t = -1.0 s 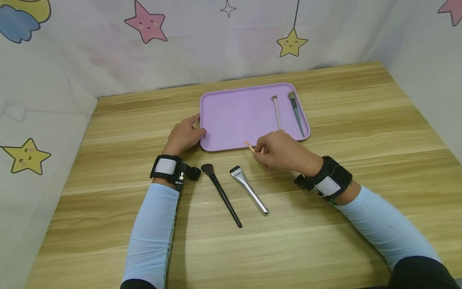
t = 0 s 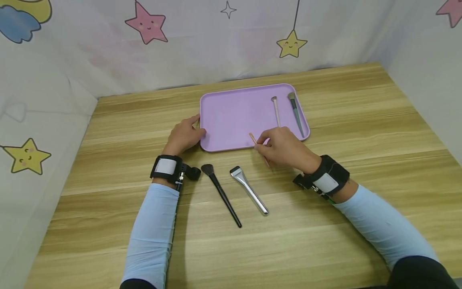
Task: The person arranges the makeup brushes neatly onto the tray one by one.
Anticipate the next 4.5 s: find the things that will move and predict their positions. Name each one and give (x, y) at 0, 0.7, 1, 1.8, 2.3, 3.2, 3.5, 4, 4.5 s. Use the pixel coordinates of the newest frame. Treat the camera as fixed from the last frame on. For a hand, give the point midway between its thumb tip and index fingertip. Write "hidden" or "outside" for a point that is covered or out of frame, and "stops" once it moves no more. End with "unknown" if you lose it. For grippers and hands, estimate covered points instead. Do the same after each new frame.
small pink makeup brush: (259, 149) (260, 143) (260, 141) (260, 135) (261, 132) (261, 129) stops
right hand: (252, 148) (253, 143) (256, 142) (255, 136) (255, 132) (256, 129) stops

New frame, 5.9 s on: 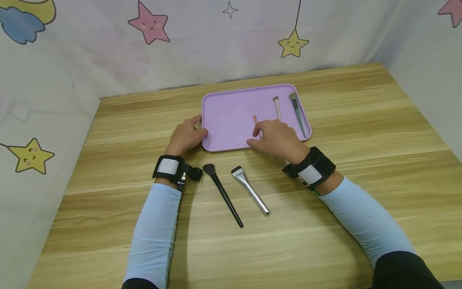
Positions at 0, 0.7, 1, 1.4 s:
right hand: (247, 140) (245, 147) (243, 150) (242, 155)

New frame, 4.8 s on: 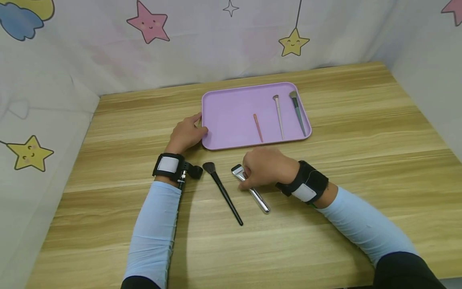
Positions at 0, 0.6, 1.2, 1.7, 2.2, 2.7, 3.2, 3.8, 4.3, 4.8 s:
silver flat makeup brush: (252, 189) (253, 187) (250, 182) (246, 175) (246, 169) (247, 164) (246, 160) (246, 155) (245, 151) (247, 149)
right hand: (243, 184) (247, 181) (246, 177) (243, 171) (241, 167) (240, 163) (236, 157) (237, 151) (237, 149) (238, 147)

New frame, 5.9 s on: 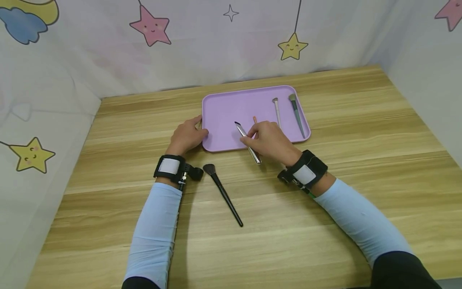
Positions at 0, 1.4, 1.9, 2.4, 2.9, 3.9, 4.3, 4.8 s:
silver flat makeup brush: (248, 143) (247, 132) (246, 131) (244, 129) (241, 124) (238, 125) stops
right hand: (240, 141) (241, 132) (241, 129) (240, 128) (239, 125) (236, 126) (232, 129) (229, 136)

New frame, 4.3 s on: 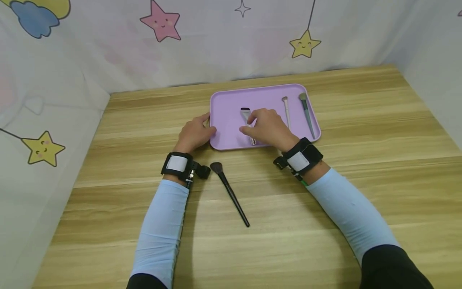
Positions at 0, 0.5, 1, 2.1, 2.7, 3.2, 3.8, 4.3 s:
right hand: (241, 128) (238, 135) (235, 143) (229, 154) (227, 159) (226, 163) (225, 167) (224, 172)

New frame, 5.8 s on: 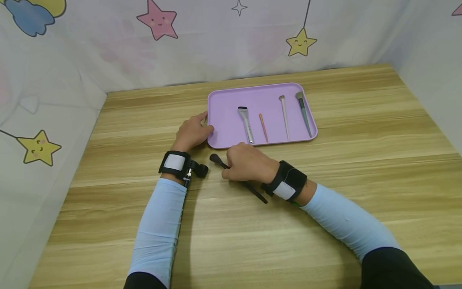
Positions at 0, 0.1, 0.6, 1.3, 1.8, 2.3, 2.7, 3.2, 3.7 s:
black makeup brush: (239, 178) (239, 177) (237, 170) (234, 168) (234, 168) (234, 164) (233, 160) (232, 151) (232, 145)
right hand: (229, 172) (229, 172) (228, 167) (224, 161) (224, 161) (224, 157) (224, 152) (224, 142) (226, 138)

